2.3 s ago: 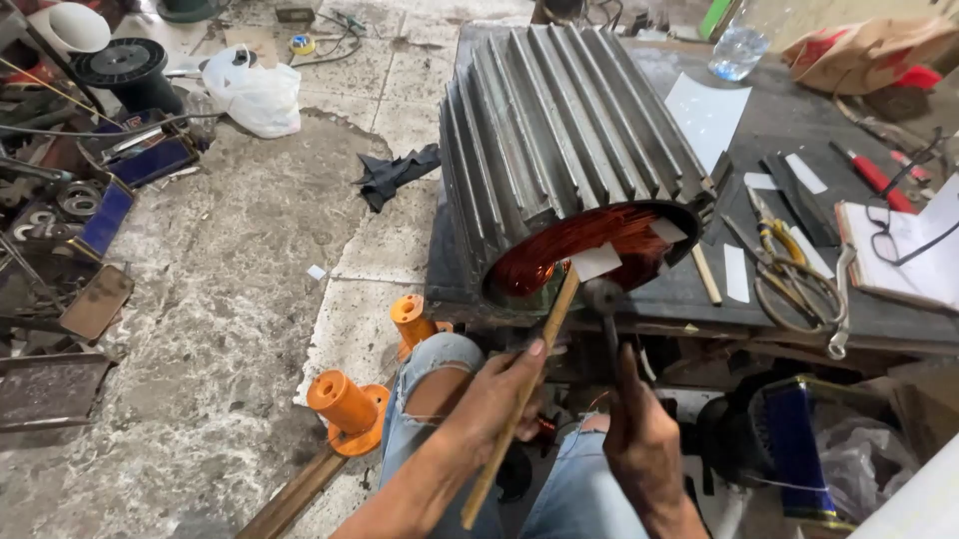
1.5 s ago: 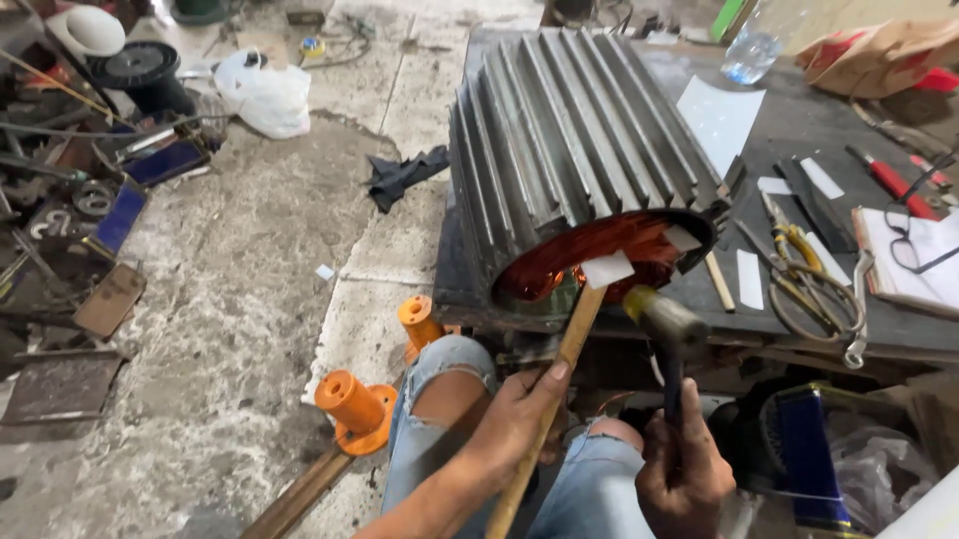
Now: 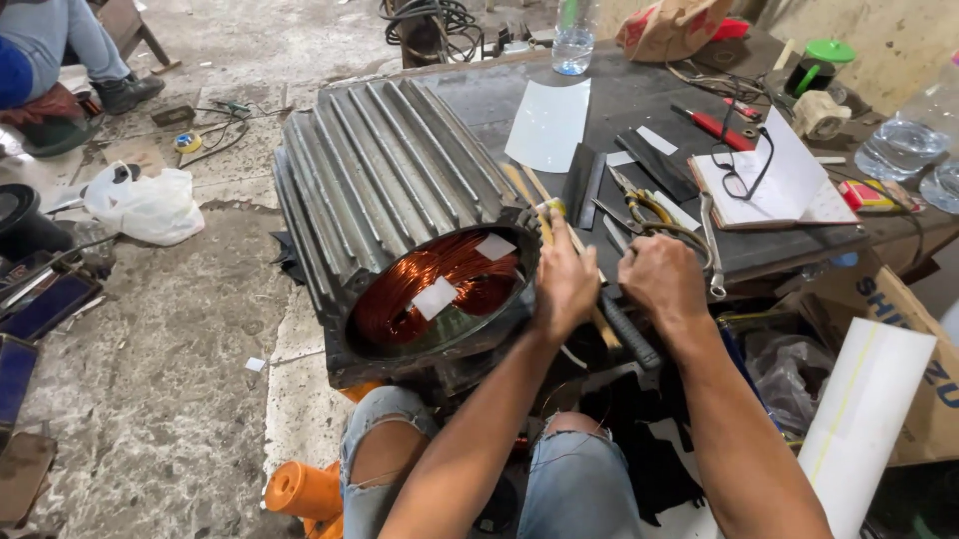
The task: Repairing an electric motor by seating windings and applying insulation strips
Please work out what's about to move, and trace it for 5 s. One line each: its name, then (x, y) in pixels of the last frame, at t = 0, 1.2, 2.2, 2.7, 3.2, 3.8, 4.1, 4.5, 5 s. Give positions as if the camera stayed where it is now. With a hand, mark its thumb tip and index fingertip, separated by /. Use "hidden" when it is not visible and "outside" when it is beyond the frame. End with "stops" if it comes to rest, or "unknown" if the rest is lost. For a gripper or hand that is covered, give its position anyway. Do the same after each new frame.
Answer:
flat wooden stick: (586, 295) (562, 313) stops
large metal scissors: (655, 234) (655, 234) (655, 234) (652, 240) (710, 274) (555, 423) (538, 446) (542, 447) (576, 441)
white insulation strip: hidden (544, 372) (480, 407) hidden hidden (469, 422) (476, 434) (480, 435) (477, 418)
left hand: (595, 255)/(556, 208) (548, 370)/(556, 356) (475, 387)/(484, 380) (557, 480)/(734, 513) unknown
right hand: (630, 255)/(632, 257) (564, 391)/(568, 365) (512, 402)/(511, 374) (674, 267)/(673, 244) (683, 289)/(696, 263) (542, 472)/(535, 452) (513, 470)/(533, 453) (515, 470)/(547, 456) (556, 476)/(581, 455)

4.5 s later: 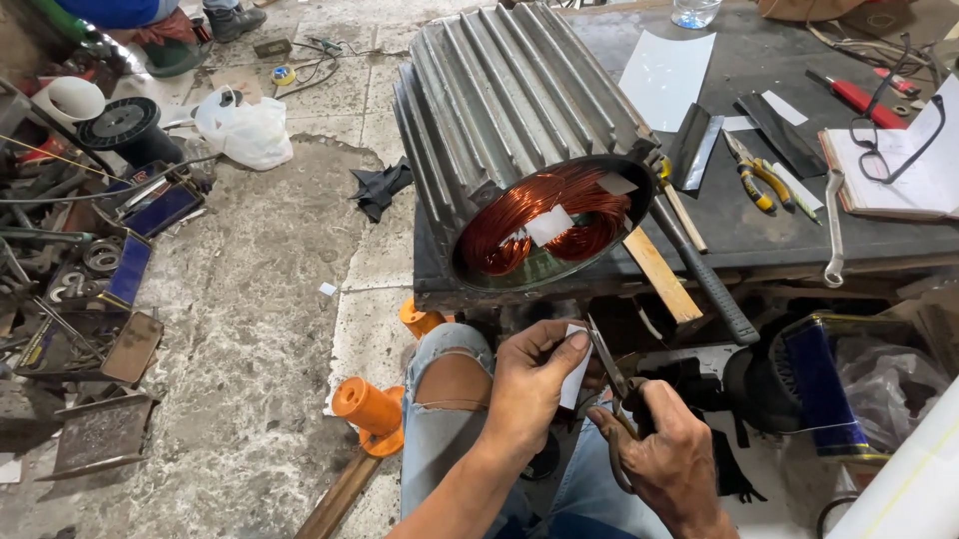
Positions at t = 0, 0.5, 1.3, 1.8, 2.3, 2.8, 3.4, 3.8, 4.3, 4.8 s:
large metal scissors: (622, 397) (658, 398) (651, 402) (679, 377) (757, 234) (725, 221) stops
white insulation strip: (575, 367) (578, 349) (575, 361) (576, 357) (566, 372) (540, 351) (597, 333) (603, 336) (610, 348) hidden
left hand: (586, 334)/(595, 332) (593, 355)/(591, 346) (589, 371)/(584, 375) (593, 363)/(592, 359) (572, 370)/(583, 353) (547, 347)/(552, 331) (595, 328)/(589, 312) (603, 335)/(593, 327) (612, 353)/(609, 323) (621, 344)/(612, 330)
right hand: (591, 413)/(621, 408) (632, 427)/(655, 415) (631, 437)/(656, 406) (660, 417)/(687, 393) (734, 252)/(778, 244) (725, 228)/(746, 210) (601, 353)/(600, 340) (606, 349)/(615, 327) (621, 359)/(614, 331) (610, 364)/(616, 336)

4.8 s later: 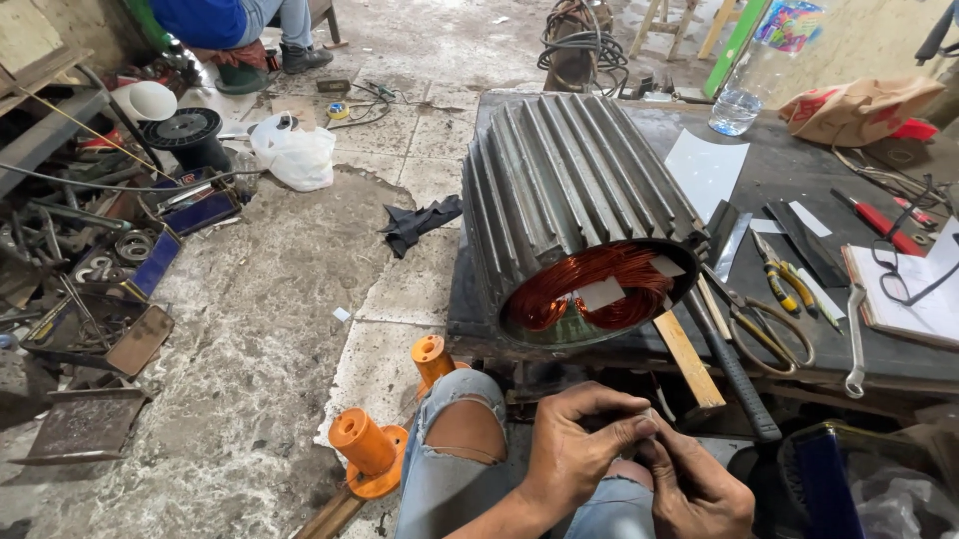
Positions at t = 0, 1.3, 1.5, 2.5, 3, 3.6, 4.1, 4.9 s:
white insulation strip: hidden (606, 321) (604, 319) (599, 307) hidden hidden (663, 345) (628, 359)
left hand: (656, 421)/(647, 406) (645, 190)/(639, 165) (645, 188)/(639, 166) (645, 181)/(635, 169) (641, 182)/(635, 172) (640, 180)/(637, 171) (620, 194)/(622, 194) (595, 327)/(592, 297)
right hand: (640, 439)/(647, 412) (625, 334)/(617, 315) (622, 328)/(615, 313) (625, 320)/(615, 319) (631, 327)/(617, 325) (607, 321)/(609, 318) (665, 360)/(668, 338) (630, 375)/(634, 352)

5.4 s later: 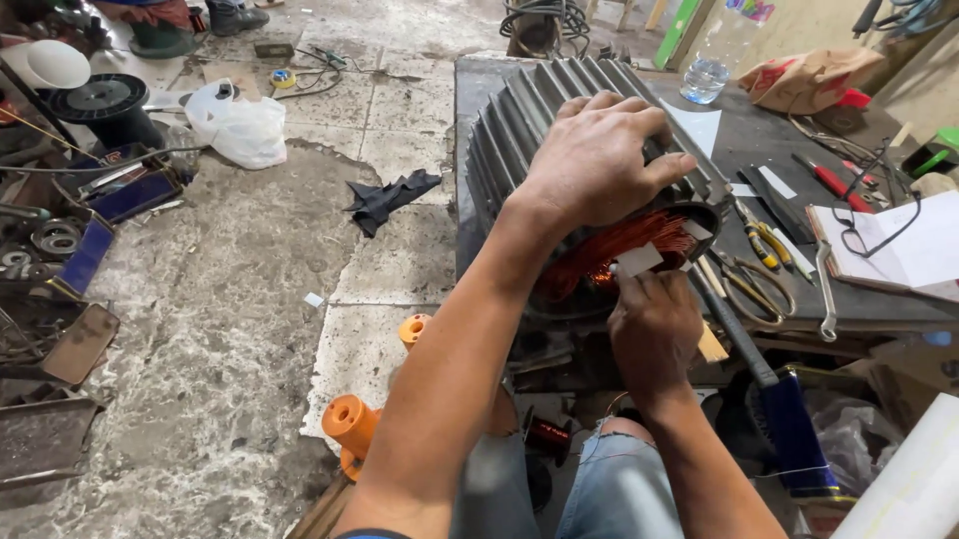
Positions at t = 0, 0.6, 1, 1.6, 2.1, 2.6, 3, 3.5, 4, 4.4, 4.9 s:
left hand: (699, 162)/(669, 149) (683, 156)/(666, 150) (683, 156)/(666, 152) (681, 157)/(666, 152) (689, 159)/(666, 132) (691, 159)/(671, 129) (680, 161)/(666, 153) stops
right hand: (639, 283)/(620, 268) (609, 267)/(609, 262) (608, 264)/(615, 263) (607, 267)/(616, 271) (613, 269)/(619, 265) (620, 279)/(619, 273) (588, 281)/(620, 270) (601, 289)/(616, 280) (618, 279)/(626, 271) (621, 274)/(623, 268) (606, 281)/(621, 271)

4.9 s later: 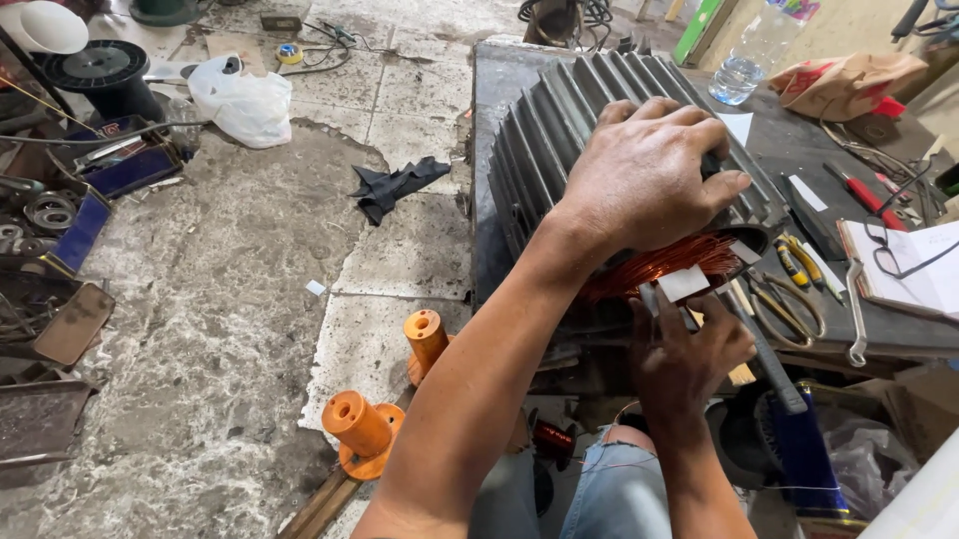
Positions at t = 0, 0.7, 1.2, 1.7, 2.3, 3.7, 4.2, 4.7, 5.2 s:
white insulation strip: (649, 296) (647, 299) (663, 304) (670, 305) (659, 304) (636, 310) (675, 305) stops
white insulation strip: (826, 271) (826, 271) (826, 271) (826, 271) (826, 271) (877, 256) (794, 384) (691, 431) (658, 416)
left hand: (752, 180)/(719, 164) (758, 179)/(727, 163) (702, 358)/(716, 331) (660, 319)/(655, 284) (649, 316)/(649, 285) (625, 320)/(635, 283) (710, 388)/(700, 344) (694, 416)/(685, 398) (660, 398)/(664, 405)
right hand: (638, 298)/(654, 288) (660, 322)/(661, 296) (684, 337)/(667, 300) (703, 337)/(683, 308) (753, 339)/(758, 322) (865, 273)/(864, 257) (813, 417)/(789, 397) (705, 457)/(693, 423) (671, 434)/(656, 408)

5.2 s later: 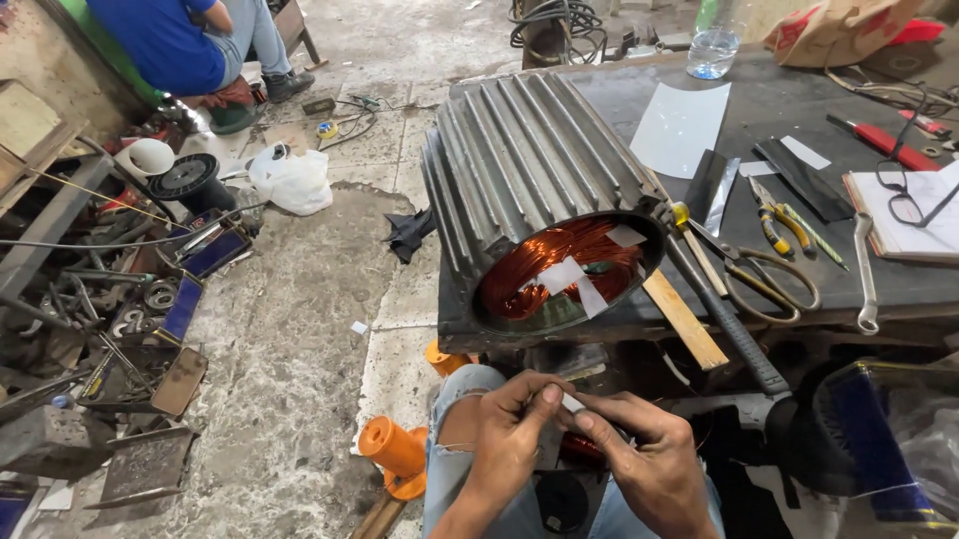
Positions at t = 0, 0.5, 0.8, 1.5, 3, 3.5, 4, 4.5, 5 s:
white insulation strip: (572, 403) (600, 395) (613, 393) (537, 295) hidden hidden (518, 312) stops
left hand: (560, 385)/(574, 392) (534, 351)/(537, 318) (554, 339)/(547, 347) (529, 349)/(537, 316) (515, 369)/(532, 315) (448, 268)/(443, 222) (464, 271)/(450, 210) stops
right hand: (579, 419)/(569, 396) (605, 410)/(603, 392) (620, 409)/(617, 393) (546, 306)/(548, 294) (525, 299)/(529, 294) (517, 296)/(524, 290) (526, 296)/(530, 293) (514, 297)/(523, 290) (518, 302)/(533, 283)

